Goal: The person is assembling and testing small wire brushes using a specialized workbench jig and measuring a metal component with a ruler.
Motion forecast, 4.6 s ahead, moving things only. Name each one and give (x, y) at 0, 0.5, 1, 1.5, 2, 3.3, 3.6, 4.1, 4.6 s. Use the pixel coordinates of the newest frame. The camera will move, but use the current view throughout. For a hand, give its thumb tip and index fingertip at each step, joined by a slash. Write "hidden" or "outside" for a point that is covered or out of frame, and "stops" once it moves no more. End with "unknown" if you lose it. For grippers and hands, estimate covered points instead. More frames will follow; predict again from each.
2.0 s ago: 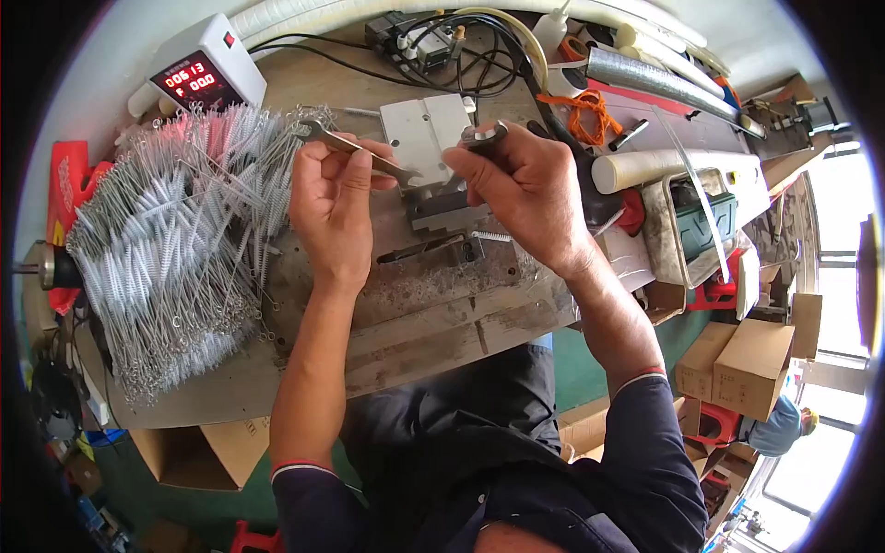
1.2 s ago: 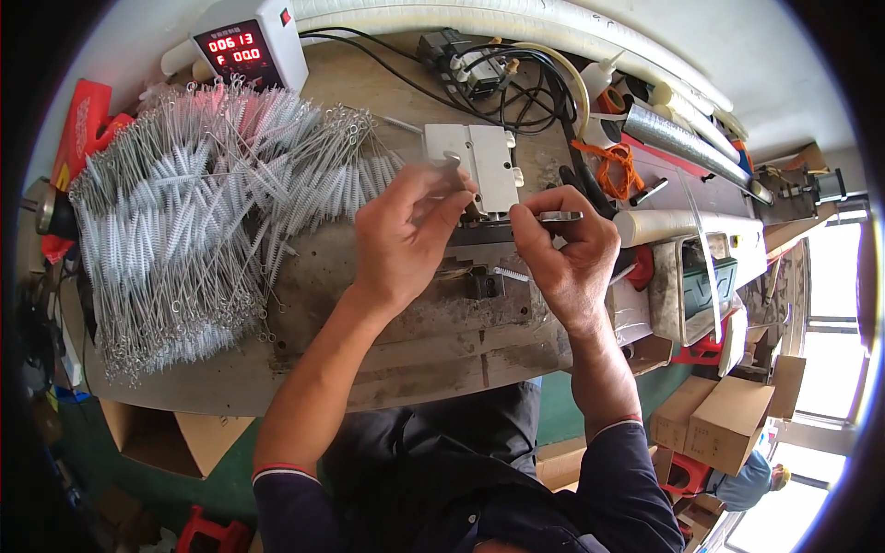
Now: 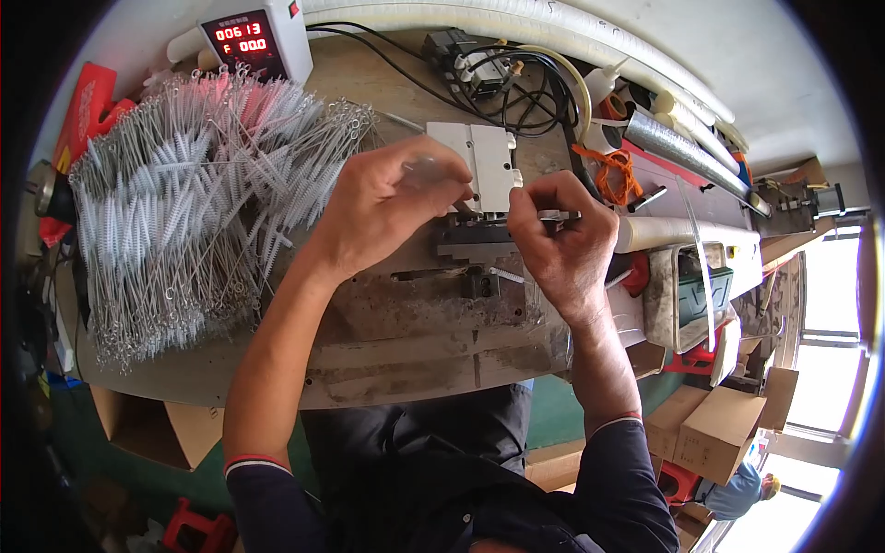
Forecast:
short steel open-end wrench: (437, 182) (497, 157) (550, 181) (544, 159) hidden (506, 158) (511, 173) (499, 152) (508, 159)
left hand: (455, 190)/(461, 182) (500, 186)/(509, 162) (535, 195)/(539, 179) (533, 186)/(544, 168) (502, 165)/(499, 154) (520, 180)/(513, 169) (520, 187)/(517, 175) (526, 162)/(531, 168) (549, 150)/(530, 192)
right hand: (516, 198)/(528, 199) (514, 195)/(523, 191) (504, 216)/(535, 210) (564, 199)/(569, 176) (528, 194)/(535, 186) (516, 209)/(543, 208) (520, 211)/(549, 209) (513, 207)/(542, 201) (530, 203)/(551, 205)

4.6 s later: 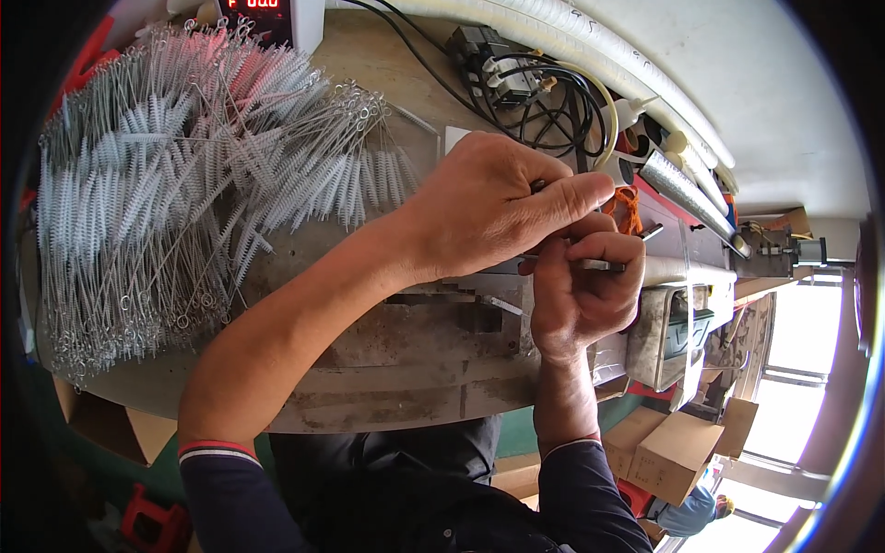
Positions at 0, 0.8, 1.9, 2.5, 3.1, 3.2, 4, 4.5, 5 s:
short steel open-end wrench: (539, 188) (536, 194) (468, 211) (507, 205) (543, 199) (548, 199) (546, 192) (546, 191) hidden
long steel open-end wrench: (570, 263) (574, 261) (560, 256) (561, 258) (568, 267) (570, 267) (556, 268) (555, 268) (528, 252)
left hand: (590, 190)/(554, 228) (578, 195)/(551, 228) (471, 59)/(436, 162) (598, 144)/(538, 216) (623, 202)/(572, 252) (618, 205)/(580, 245) (601, 203)/(565, 239) (599, 203)/(557, 239) (586, 177)/(565, 223)
right hand: (551, 238)/(576, 246) (542, 240)/(576, 242) (541, 230)/(573, 236) (541, 237)/(575, 241) (546, 242)/(578, 251) (546, 243)/(578, 249) (569, 226)/(590, 264) (571, 233)/(594, 273) (550, 200)/(587, 201)

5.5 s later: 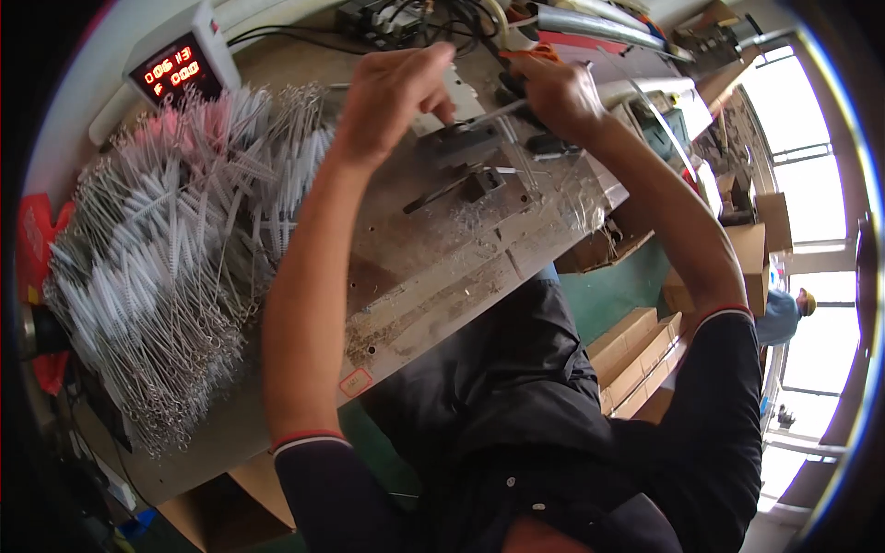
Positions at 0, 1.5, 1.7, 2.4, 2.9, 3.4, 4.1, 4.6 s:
long steel open-end wrench: (503, 111) (474, 97) (475, 97) (476, 108) (497, 104) (496, 108) (508, 90) (493, 102)
left hand: (463, 49)/(448, 95) (382, 141)/(367, 149) (400, 143)/(386, 144) (430, 160)/(426, 152) stops
right hand: (524, 67)/(514, 61) (464, 89)/(466, 66) (462, 91)/(466, 70) (461, 77)/(486, 72) (507, 68)/(524, 73) (516, 73)/(524, 83) (527, 50)/(531, 65) (491, 66)/(511, 65)

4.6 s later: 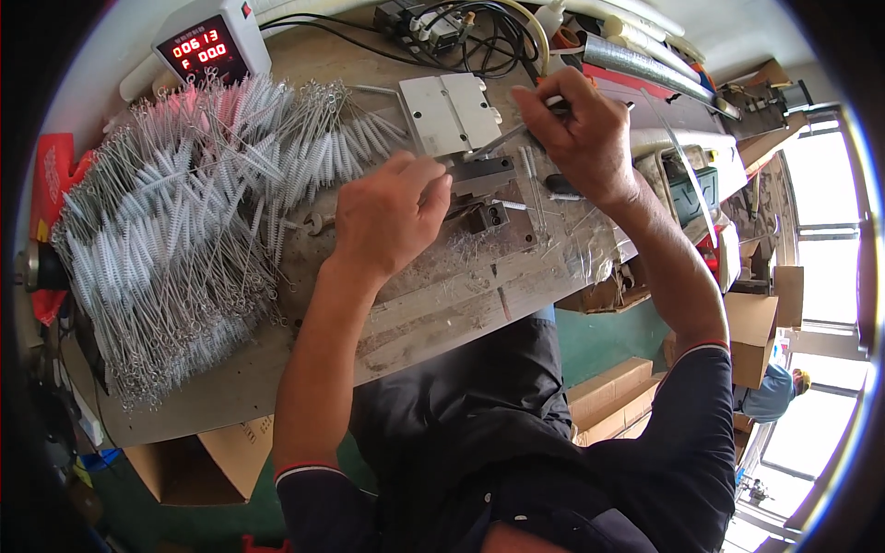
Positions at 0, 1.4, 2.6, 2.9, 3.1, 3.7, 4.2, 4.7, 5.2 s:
long steel open-end wrench: (513, 134) (502, 134) (540, 126) (537, 135) (529, 136) (479, 138) (492, 137) (525, 140) (528, 139)
right hand: (518, 96)/(541, 97) (508, 103)/(507, 93) (572, 99)/(561, 91) (579, 96)/(571, 86) (557, 96)/(548, 84) (475, 101)/(464, 85) (497, 101)/(494, 92) (558, 108)/(548, 101) (556, 113)/(541, 110)

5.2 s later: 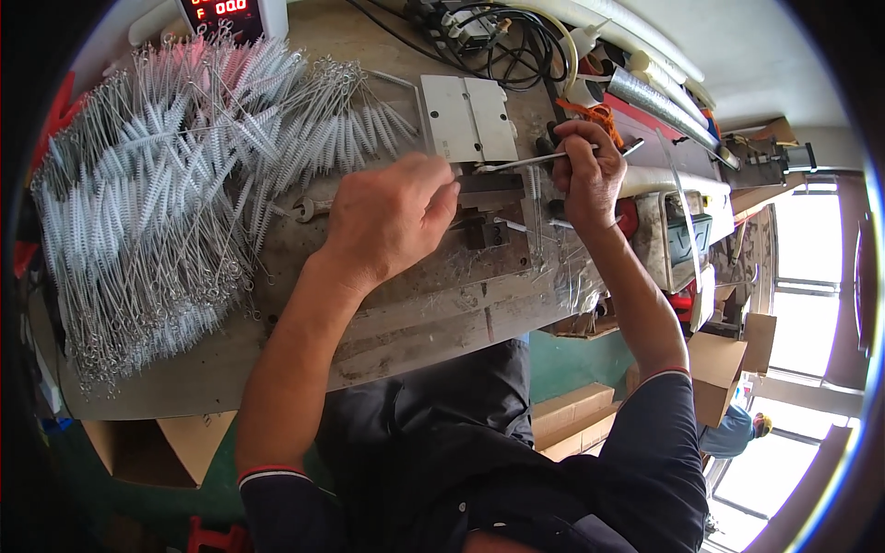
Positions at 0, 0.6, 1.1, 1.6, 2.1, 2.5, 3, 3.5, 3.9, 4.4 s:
long steel open-end wrench: (541, 159) (541, 165) (540, 164) (527, 151) (511, 154) (495, 157) (548, 152) (543, 163) (512, 156) hidden
right hand: (574, 138)/(560, 132) (579, 141)/(568, 130) (580, 137)/(568, 130) (568, 120)/(561, 105) (467, 110)/(464, 101) (493, 121)/(497, 110) (584, 129)/(579, 115) (579, 142)/(574, 128) (529, 112)/(531, 98) (452, 131)/(449, 115)

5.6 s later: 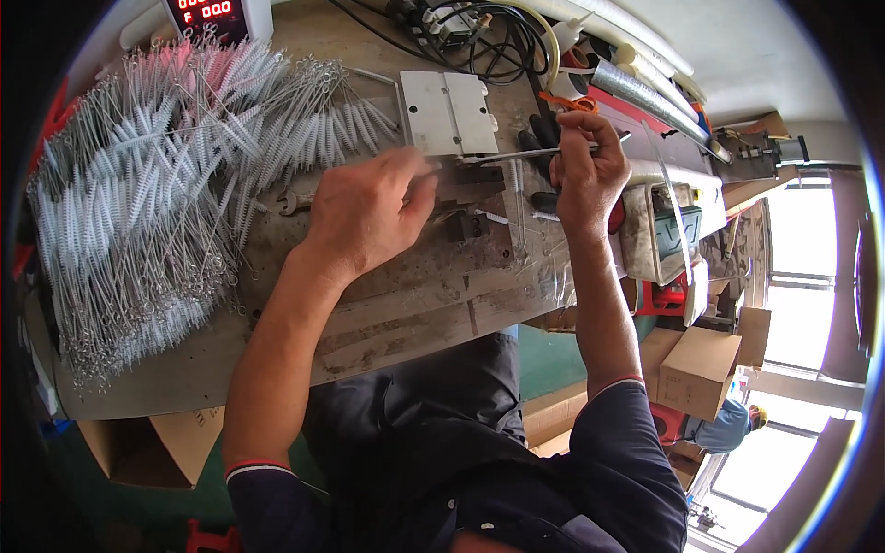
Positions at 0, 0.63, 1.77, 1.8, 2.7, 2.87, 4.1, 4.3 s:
long steel open-end wrench: (530, 153) (511, 147) (527, 141) (532, 143) (515, 152) (514, 151) (537, 148) (532, 153)
right hand: (567, 133)/(560, 120) (542, 113)/(537, 101) (564, 106)/(559, 88) (567, 111)/(561, 93) (546, 124)/(542, 110) (547, 116)/(541, 105) (579, 124)/(571, 109) (569, 130)/(561, 118)

